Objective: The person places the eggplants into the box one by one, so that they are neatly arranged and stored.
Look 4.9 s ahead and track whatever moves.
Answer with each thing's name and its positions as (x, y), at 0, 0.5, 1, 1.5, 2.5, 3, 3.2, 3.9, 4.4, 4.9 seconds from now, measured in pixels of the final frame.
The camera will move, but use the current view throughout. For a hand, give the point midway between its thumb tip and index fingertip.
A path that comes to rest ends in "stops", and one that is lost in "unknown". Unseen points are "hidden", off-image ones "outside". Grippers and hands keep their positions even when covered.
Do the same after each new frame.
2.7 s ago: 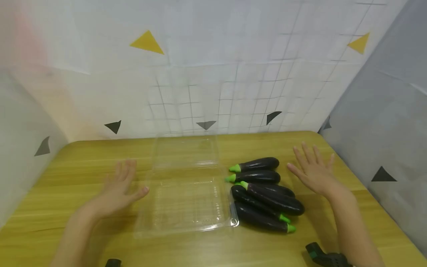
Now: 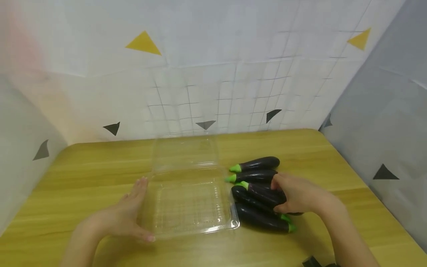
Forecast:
dark purple eggplant with green stem: (270, 197) (266, 192) (253, 187) (230, 193) (188, 214) (189, 213) (189, 213) (188, 187) stops
right hand: (278, 202) (275, 196) (260, 191) (238, 196) (197, 216) (197, 216) (196, 211) (225, 203) (248, 205) (257, 209)

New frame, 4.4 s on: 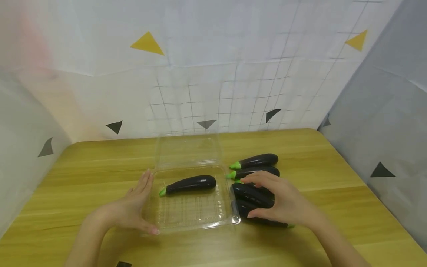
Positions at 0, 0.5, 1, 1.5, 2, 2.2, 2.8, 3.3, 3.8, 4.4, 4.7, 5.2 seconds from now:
dark purple eggplant with green stem: (260, 216) (260, 216) (262, 215) (258, 217) (268, 212) (269, 210) (263, 204) (253, 196) (248, 192) (234, 184) (225, 183) (209, 191)
right hand: (249, 200) (257, 204) (258, 213) (260, 222) (270, 216) (273, 215) (264, 208) (254, 199) (248, 193) (234, 187) (227, 186) (212, 193)

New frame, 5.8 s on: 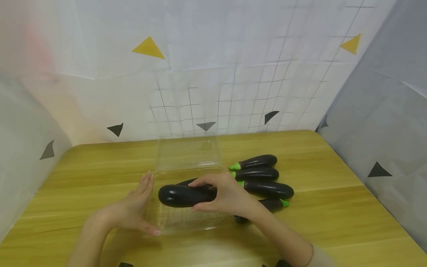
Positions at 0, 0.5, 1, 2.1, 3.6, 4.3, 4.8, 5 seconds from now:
dark purple eggplant with green stem: (192, 197) (187, 210) (191, 216) (193, 200) stops
right hand: (196, 199) (190, 211) (194, 212) (216, 189) (254, 171) (261, 171) (266, 173) (267, 174)

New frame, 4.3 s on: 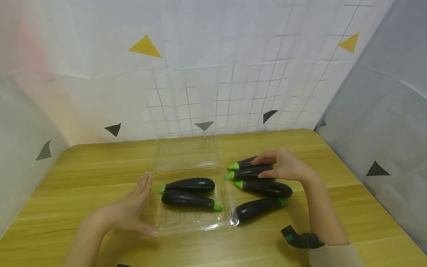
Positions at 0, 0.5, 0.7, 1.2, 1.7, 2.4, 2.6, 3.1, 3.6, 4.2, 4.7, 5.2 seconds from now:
dark purple eggplant with green stem: (252, 174) (252, 174) (252, 173) (255, 169) (254, 161) (236, 164) (230, 167) (216, 178) (207, 185) (193, 198) (191, 213) (192, 217)
right hand: (260, 171) (264, 172) (265, 174) (269, 171) (268, 164) (252, 167) (247, 170) (234, 180) (226, 186) (210, 200) (203, 212) (205, 213)

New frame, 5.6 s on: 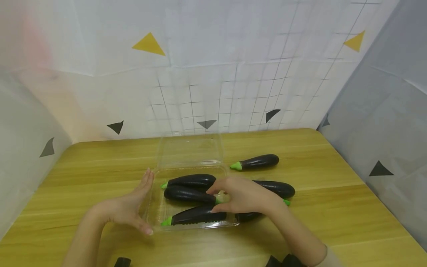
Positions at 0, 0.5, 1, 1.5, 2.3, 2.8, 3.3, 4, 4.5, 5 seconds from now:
dark purple eggplant with green stem: (271, 187) (271, 187) (271, 187) (271, 187) (271, 187) (271, 187) (268, 188) (264, 181) (260, 178) (256, 169)
right hand: (215, 204) (228, 199) (243, 191) (258, 185) (269, 185) (270, 184) (272, 187) (271, 182) (265, 178) (261, 172)

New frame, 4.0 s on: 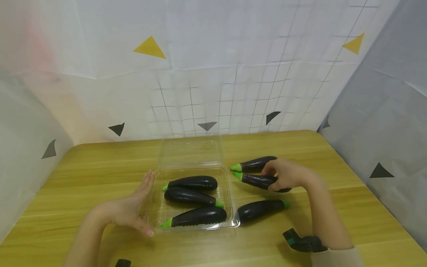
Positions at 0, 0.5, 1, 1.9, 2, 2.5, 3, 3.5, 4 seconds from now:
dark purple eggplant with green stem: (263, 182) (258, 178) (253, 170) (242, 165) (242, 165) (237, 165) (220, 174) (202, 191) (188, 203)
right hand: (271, 184) (265, 180) (261, 173) (254, 169) (253, 169) (248, 169) (231, 178) (214, 193) (200, 207)

